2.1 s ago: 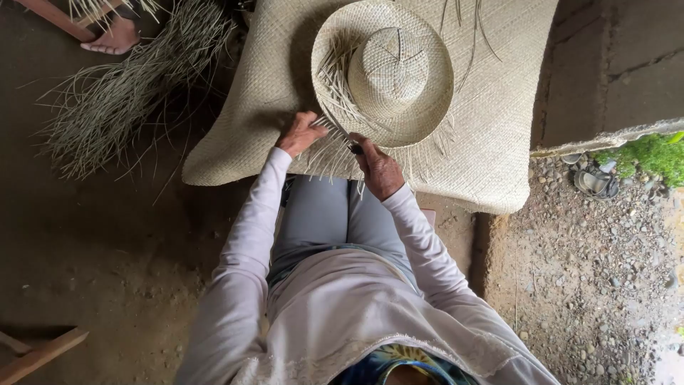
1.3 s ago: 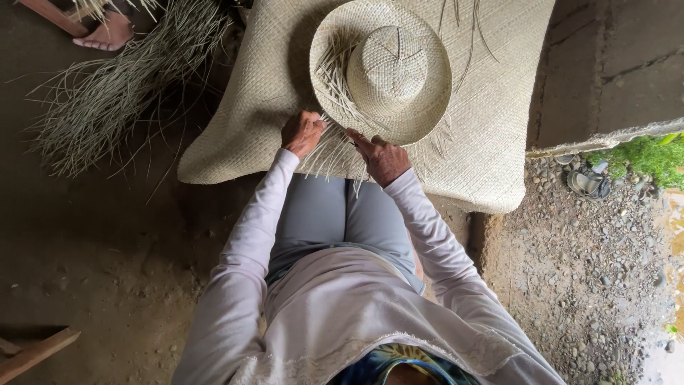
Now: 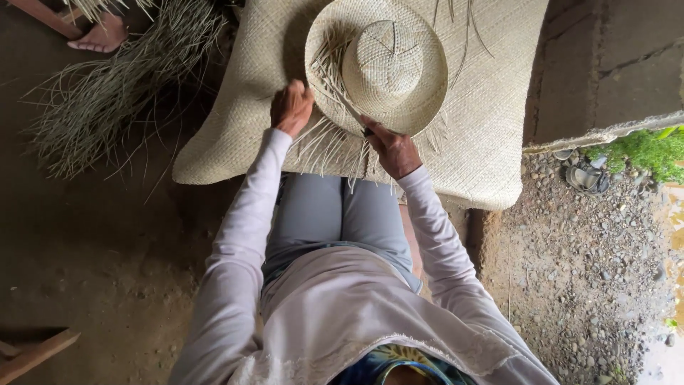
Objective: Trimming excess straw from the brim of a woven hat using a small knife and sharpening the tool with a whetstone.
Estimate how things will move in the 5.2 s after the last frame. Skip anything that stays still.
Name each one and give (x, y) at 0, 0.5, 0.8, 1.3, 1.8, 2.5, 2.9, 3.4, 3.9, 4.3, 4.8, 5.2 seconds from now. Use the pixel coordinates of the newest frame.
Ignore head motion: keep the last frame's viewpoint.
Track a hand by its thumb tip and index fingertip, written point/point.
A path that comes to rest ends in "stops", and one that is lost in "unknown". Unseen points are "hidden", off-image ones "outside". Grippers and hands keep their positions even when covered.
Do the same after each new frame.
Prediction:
woven straw hat: (376, 67) (377, 68) (375, 69) (374, 70) (373, 71) (373, 71) (372, 69) (374, 64) (388, 72) stops
small black-handled knife: (356, 118) (354, 135) (390, 124) (379, 125) (345, 137) (343, 135) (338, 130) (348, 129) (381, 130) (358, 127) (344, 123) (339, 124)
left hand: (309, 93)/(305, 102) (327, 125)/(326, 131) (327, 125)/(325, 133) (325, 128)/(327, 136) (323, 126)/(323, 135) (322, 126)/(320, 135) (330, 133)/(327, 138) (375, 71)/(353, 25) (328, 78)/(309, 65) (325, 107)/(322, 106) (322, 93)/(323, 91) (317, 96)/(323, 96)
right hand: (368, 135)/(359, 117) (368, 150)/(359, 135) (401, 143)/(392, 128) (395, 142)/(384, 129) (360, 148)/(347, 133) (359, 151)/(347, 135) (347, 141)/(337, 127) (346, 141)/(350, 113) (386, 146)/(386, 125) (366, 148)/(363, 126) (355, 145)/(346, 123) (350, 142)/(339, 119)

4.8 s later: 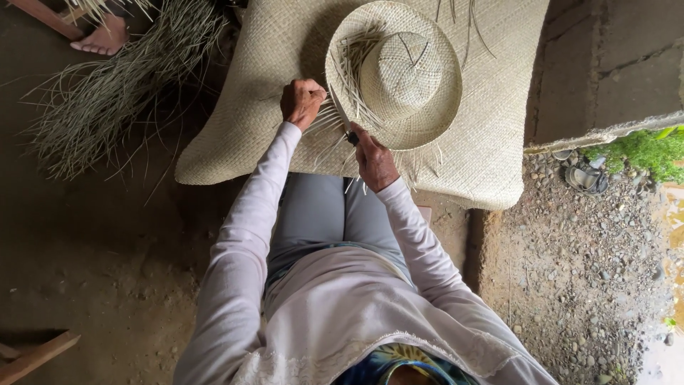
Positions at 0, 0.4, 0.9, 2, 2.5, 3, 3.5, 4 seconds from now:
left hand: (324, 94)/(325, 92) (319, 97)/(325, 97) (398, 76)/(374, 93) (325, 101)/(324, 104) (326, 101)/(328, 107) (378, 85)/(375, 94) (328, 112)/(322, 117) (326, 109)/(323, 115)
right hand: (357, 146)/(348, 124) (352, 143)/(341, 120) (346, 127)/(349, 135) (355, 146)/(345, 121) (348, 140)/(343, 118) (348, 127)/(350, 134) (363, 146)/(356, 125) (359, 144)/(350, 126)

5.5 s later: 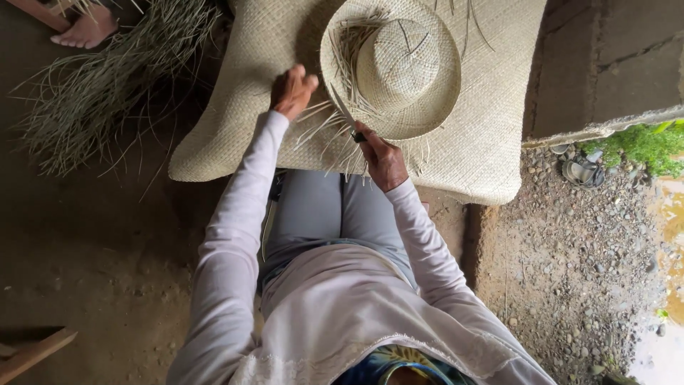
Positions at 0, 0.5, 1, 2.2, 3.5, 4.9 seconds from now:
woven straw hat: (390, 66) (390, 65) (389, 66) (389, 65) (390, 66) (409, 78)
small black-handled knife: (349, 120) (352, 129) (352, 130) (345, 124) (351, 130) (377, 141)
left hand: (311, 74)/(306, 86) (327, 111)/(324, 117) (326, 110)/(324, 116) (335, 118)/(334, 118) (326, 111)/(326, 117) (363, 114)/(372, 105)
right hand: (363, 143)/(358, 123) (366, 146)/(357, 129) (364, 147)/(355, 131) (352, 131)/(344, 120) (361, 146)/(353, 130) (377, 171)/(383, 149)

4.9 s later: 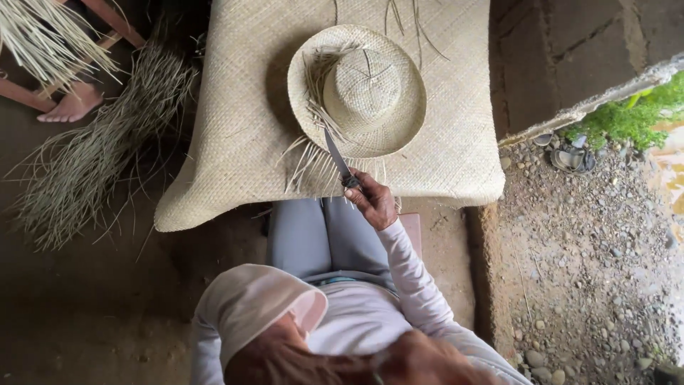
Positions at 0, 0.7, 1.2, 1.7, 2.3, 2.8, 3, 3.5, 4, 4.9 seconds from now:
woven straw hat: (357, 91) (357, 91) (357, 91) (356, 99) (357, 99) (355, 101) (353, 101) (356, 106) (356, 106) (353, 111)
small black-handled knife: (341, 165) (342, 182) (368, 159) (333, 170) (324, 166) (325, 162) (323, 162) (337, 156) (350, 151) (323, 168)
left hand: (302, 139)/(311, 129) (275, 235)/(300, 218) (275, 179)/(263, 142) (312, 156)/(307, 152) (308, 153)/(306, 159) (302, 152)/(303, 159) (301, 153)/(303, 159) (345, 150)/(351, 146) (301, 147)/(299, 150) (302, 157)/(303, 161)
right hand: (347, 193)/(349, 171) (349, 209)/(350, 187) (360, 188)/(375, 160) (345, 189)/(341, 171) (340, 181)/(327, 166) (339, 178)/(328, 161) (337, 178)/(326, 162) (329, 177)/(332, 174) (356, 178)/(359, 147) (338, 183)/(328, 165)

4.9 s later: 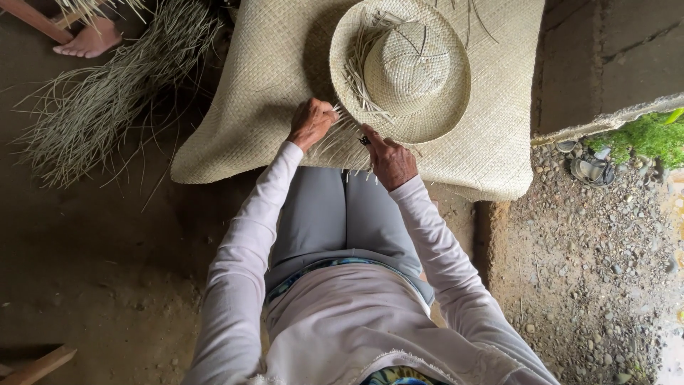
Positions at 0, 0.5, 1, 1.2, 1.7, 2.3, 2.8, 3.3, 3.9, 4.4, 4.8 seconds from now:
small black-handled knife: (357, 127) (352, 124) (355, 125) (356, 125) (358, 126) (347, 127) (360, 134) (359, 134) (360, 132) (363, 121) (377, 125)
left hand: (334, 115)/(333, 120) (333, 111)/(334, 119) (365, 113)/(366, 113) (397, 97)/(395, 59) (338, 100)/(331, 101) (323, 99)/(329, 103) (324, 65)/(322, 68) (339, 121)/(332, 126) (333, 117)/(335, 125) (358, 119)/(357, 119) (351, 50)/(332, 30)
right hand: (370, 146)/(363, 126) (365, 144)/(356, 125) (358, 137)/(361, 136) (352, 136)/(353, 131) (371, 152)/(365, 131) (357, 145)/(351, 126) (367, 154)/(363, 141) (376, 152)/(364, 134) (375, 147)/(364, 130) (362, 132)/(358, 122) (370, 143)/(377, 112)

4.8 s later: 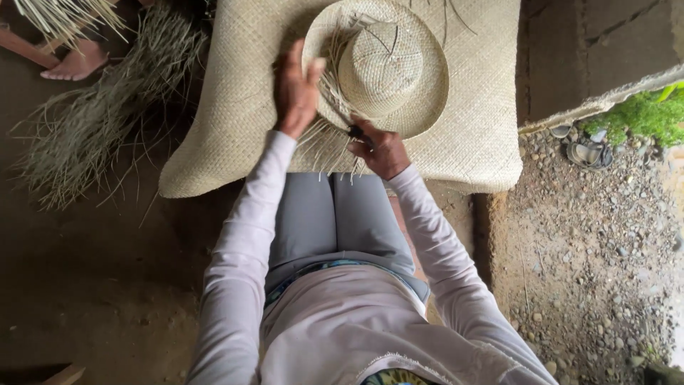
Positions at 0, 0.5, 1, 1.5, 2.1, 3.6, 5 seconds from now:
small black-handled knife: (354, 128) (371, 125) (331, 135) (330, 135) (337, 127) (337, 138) (344, 142)
left hand: (319, 57)/(300, 38) (323, 114)/(321, 122) (309, 123)/(307, 134) (308, 121)/(307, 129) (324, 126)/(325, 126) (312, 126)/(314, 133) (321, 133)/(321, 141)
right hand: (349, 147)/(353, 116) (370, 147)/(378, 116) (345, 151)/(334, 136) (347, 147)/(335, 131) (337, 132)/(331, 117) (351, 151)/(341, 136) (360, 152)/(346, 138)

